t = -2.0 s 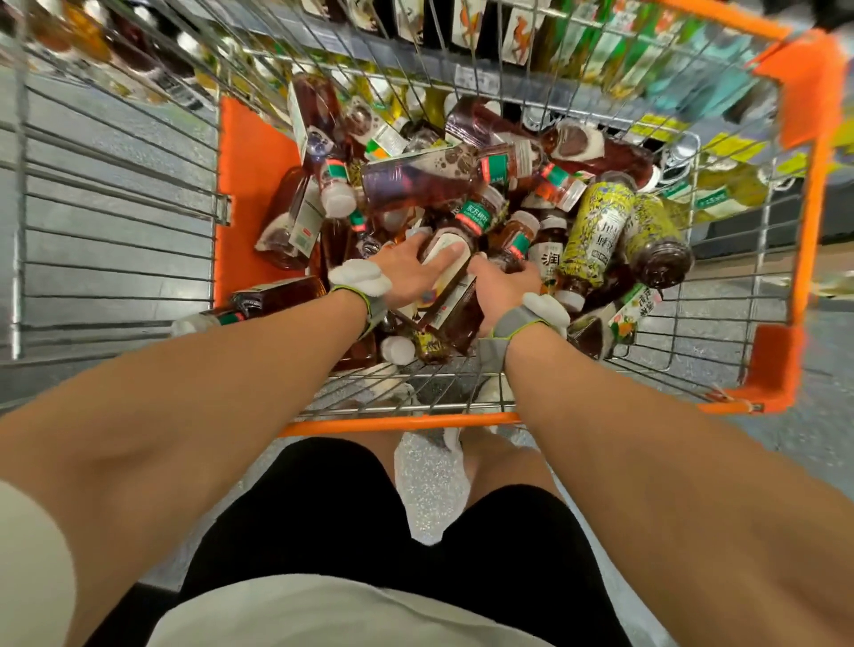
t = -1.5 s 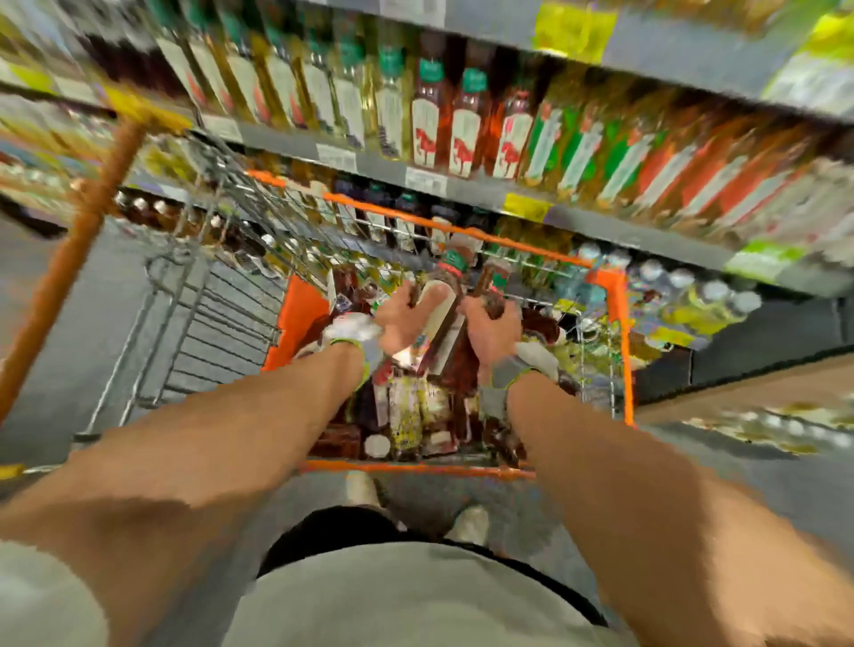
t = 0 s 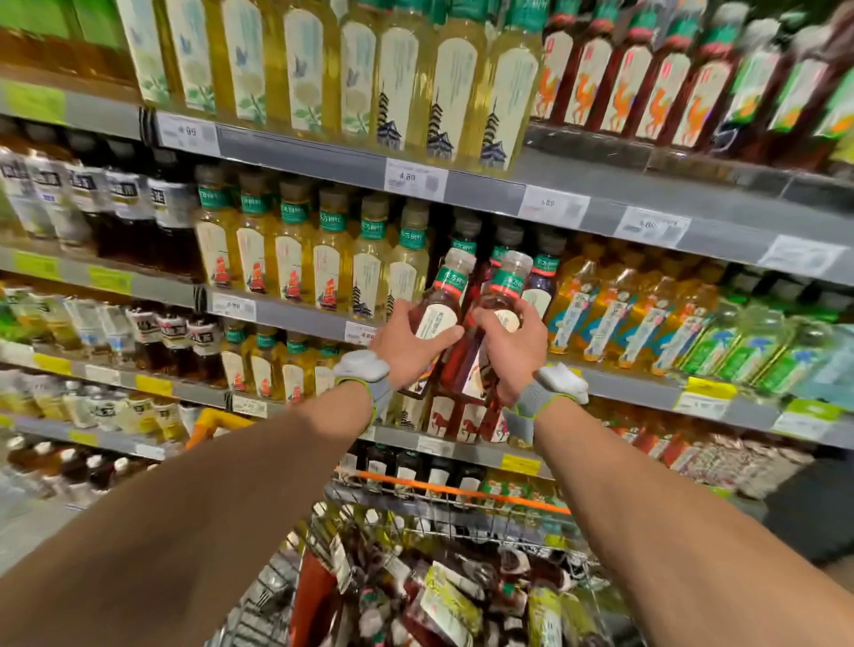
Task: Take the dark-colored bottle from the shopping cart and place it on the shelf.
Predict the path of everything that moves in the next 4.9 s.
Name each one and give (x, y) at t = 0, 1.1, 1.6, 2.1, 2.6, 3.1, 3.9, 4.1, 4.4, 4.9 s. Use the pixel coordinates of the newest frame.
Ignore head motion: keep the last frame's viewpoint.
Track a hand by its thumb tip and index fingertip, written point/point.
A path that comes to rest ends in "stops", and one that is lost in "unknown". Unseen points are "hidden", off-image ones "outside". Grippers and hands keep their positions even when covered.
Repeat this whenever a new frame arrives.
dark tea bottle with green neck band: (435, 320) (459, 304) (457, 309) (478, 312) (493, 294) (492, 292) (487, 291) stops
dark tea bottle with green neck band: (488, 331) (538, 301) (533, 295) (540, 273) stops
left hand: (461, 328)/(421, 316) (495, 313)/(468, 289) (494, 317)/(469, 295) (501, 322)/(488, 297) (453, 308)/(475, 257) (449, 301)/(473, 256) (452, 309)/(475, 261) (455, 306)/(474, 262) (459, 338)/(470, 298) (434, 587)/(444, 547)
right hand: (477, 308)/(497, 301) (517, 302)/(562, 275) (525, 295)/(556, 282) (493, 269)/(504, 271) (508, 255)/(520, 246) (495, 259)/(510, 250) (500, 264)/(518, 256) (508, 273)/(516, 268) (503, 317)/(504, 318) (459, 572)/(457, 582)

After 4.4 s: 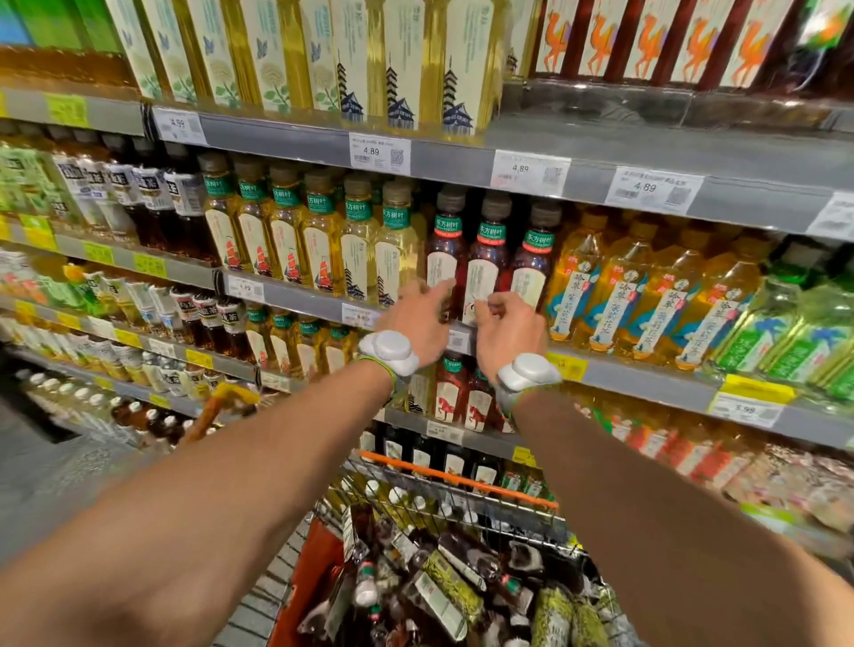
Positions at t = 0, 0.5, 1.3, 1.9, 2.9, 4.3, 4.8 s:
dark tea bottle with green neck band: hidden hidden (480, 575) (480, 575) (480, 575) (478, 563) (503, 602)
left hand: (435, 323)/(451, 280) (398, 574)/(416, 536) outside outside outside outside unknown
right hand: (480, 300)/(486, 302) (422, 563)/(423, 572) outside outside outside (511, 611)/(523, 597) unknown

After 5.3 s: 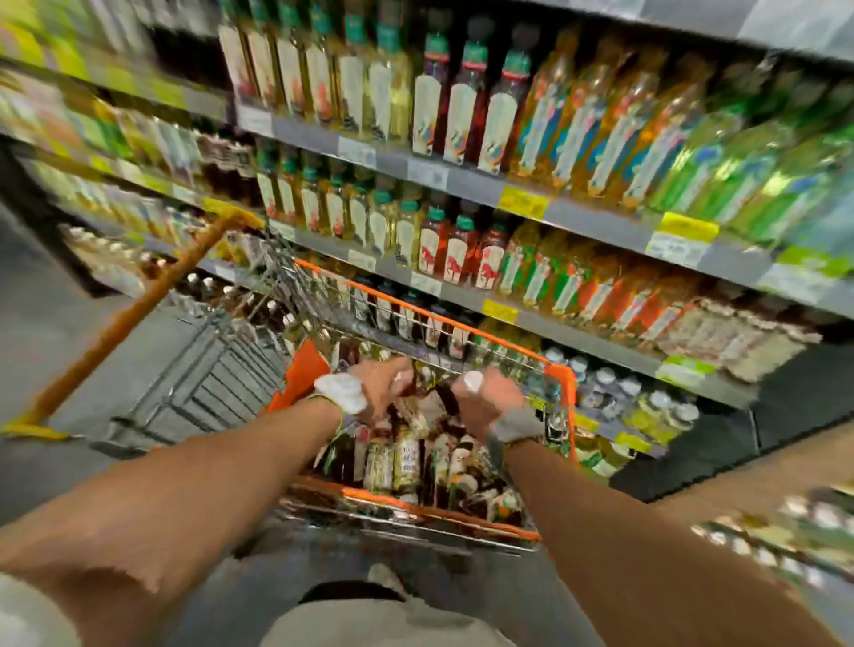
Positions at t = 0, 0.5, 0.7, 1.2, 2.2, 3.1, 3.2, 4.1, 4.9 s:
dark tea bottle with green neck band: (464, 404) (422, 353) (386, 278) (331, 184) (430, 106) (455, 87) (455, 86) (463, 97) (464, 101)
dark tea bottle with green neck band: (404, 400) (366, 347) (330, 269) (291, 182) (354, 168) (364, 155) (363, 145) (385, 113) (404, 65)
left hand: (398, 384)/(402, 371) (383, 275)/(355, 281) (330, 199)/(318, 200) (310, 77)/(316, 68) (426, 89)/(419, 90) (413, 67)/(400, 65) (407, 70)/(401, 56) (408, 59)/(398, 34) (417, 3)/outside
right hand: (460, 378)/(474, 392) (426, 279)/(445, 292) (377, 205)/(401, 223) (331, 93)/(349, 116) outside/(441, 29) (445, 20)/(487, 16) (448, 17)/(490, 10) (444, 50)/(482, 42) outside

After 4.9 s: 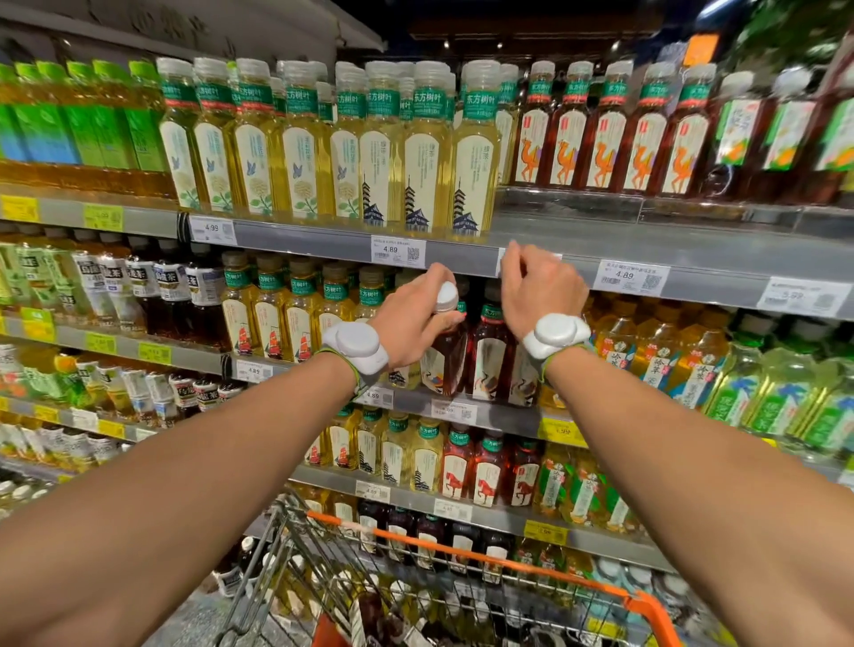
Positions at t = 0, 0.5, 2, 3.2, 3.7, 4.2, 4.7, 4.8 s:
left hand: (462, 310)/(450, 288) (474, 311)/(465, 292) (462, 313)/(441, 308) (436, 480)/(433, 486) outside outside outside/(378, 616) outside/(384, 612)
right hand: (520, 242)/(523, 279) (526, 214)/(536, 247) (532, 222)/(532, 255) (469, 488)/(469, 506) outside outside outside outside

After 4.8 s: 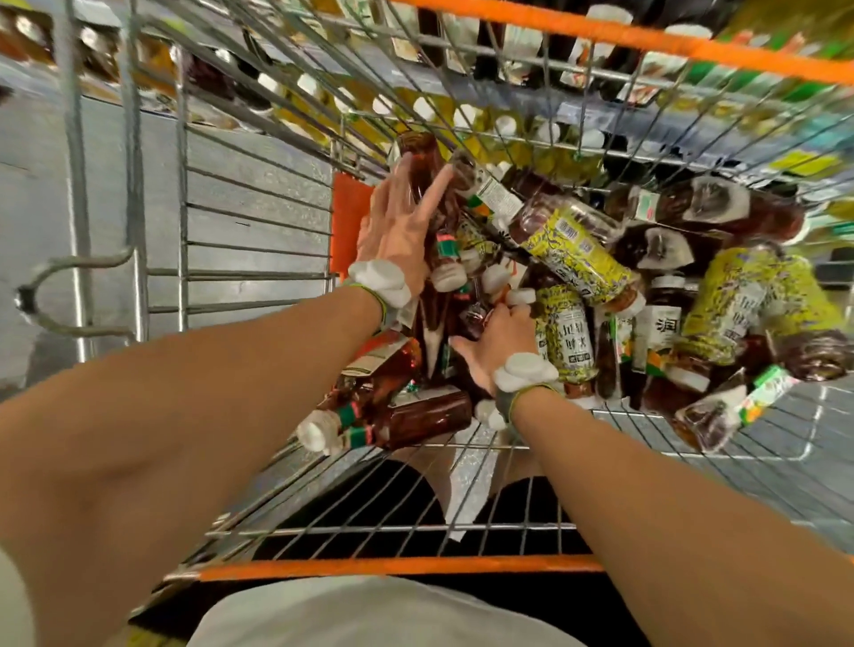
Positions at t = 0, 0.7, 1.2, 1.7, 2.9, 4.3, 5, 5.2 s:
dark red tea bottle with green neck band: (478, 324) (486, 353) (770, 388) hidden hidden hidden hidden hidden
dark red tea bottle with green neck band: (430, 203) (446, 251) (587, 146) hidden hidden hidden hidden hidden
left hand: (405, 252)/(442, 165) (431, 277)/(455, 201) (688, 190)/(571, 78) unknown
right hand: (450, 335)/(496, 318) (475, 320)/(503, 335) (631, 274)/(705, 246) unknown

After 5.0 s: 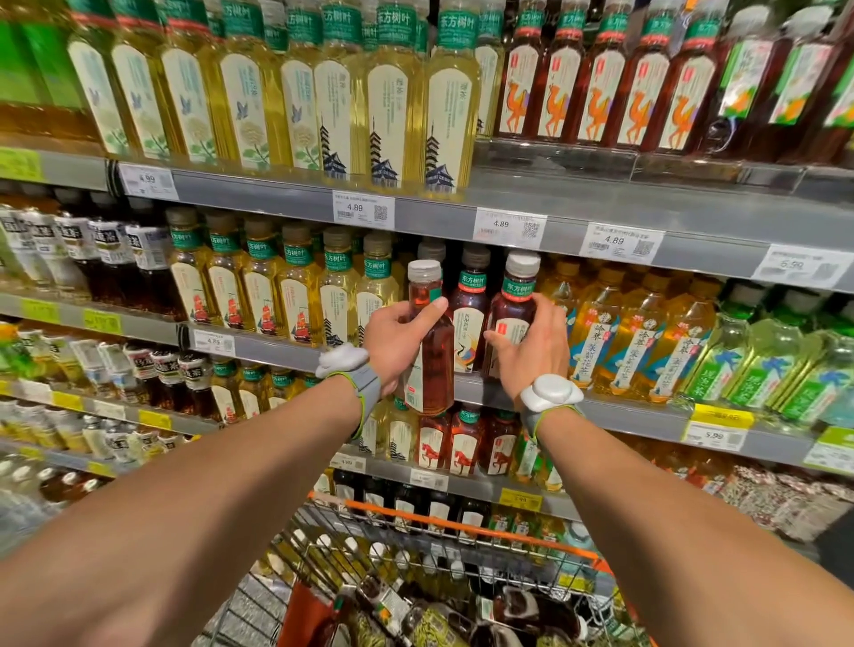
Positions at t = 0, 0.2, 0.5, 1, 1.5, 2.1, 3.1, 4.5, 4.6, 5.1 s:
dark red tea bottle with green neck band: (510, 320) (507, 319) (508, 321) (507, 320) (503, 304) stops
dark red tea bottle with green neck band: (428, 344) (428, 341) (433, 343) (434, 337) (433, 334) (452, 330) (460, 317) stops
left hand: (442, 301)/(441, 316) (440, 301)/(439, 310) (439, 302)/(440, 312) (438, 295)/(434, 293) (431, 282)/(438, 282) (446, 296)/(443, 268) (409, 331)/(441, 289) (421, 341)/(441, 289) (419, 339)/(440, 289) (405, 348)/(429, 311)
right hand: (487, 331)/(531, 296) (488, 333)/(530, 300) (487, 335)/(531, 306) (493, 334)/(534, 302) (419, 338)/(445, 315) (431, 323)/(472, 291) (443, 327)/(480, 296) (473, 314)/(483, 315) (472, 313)/(482, 314) (462, 342)/(474, 367)

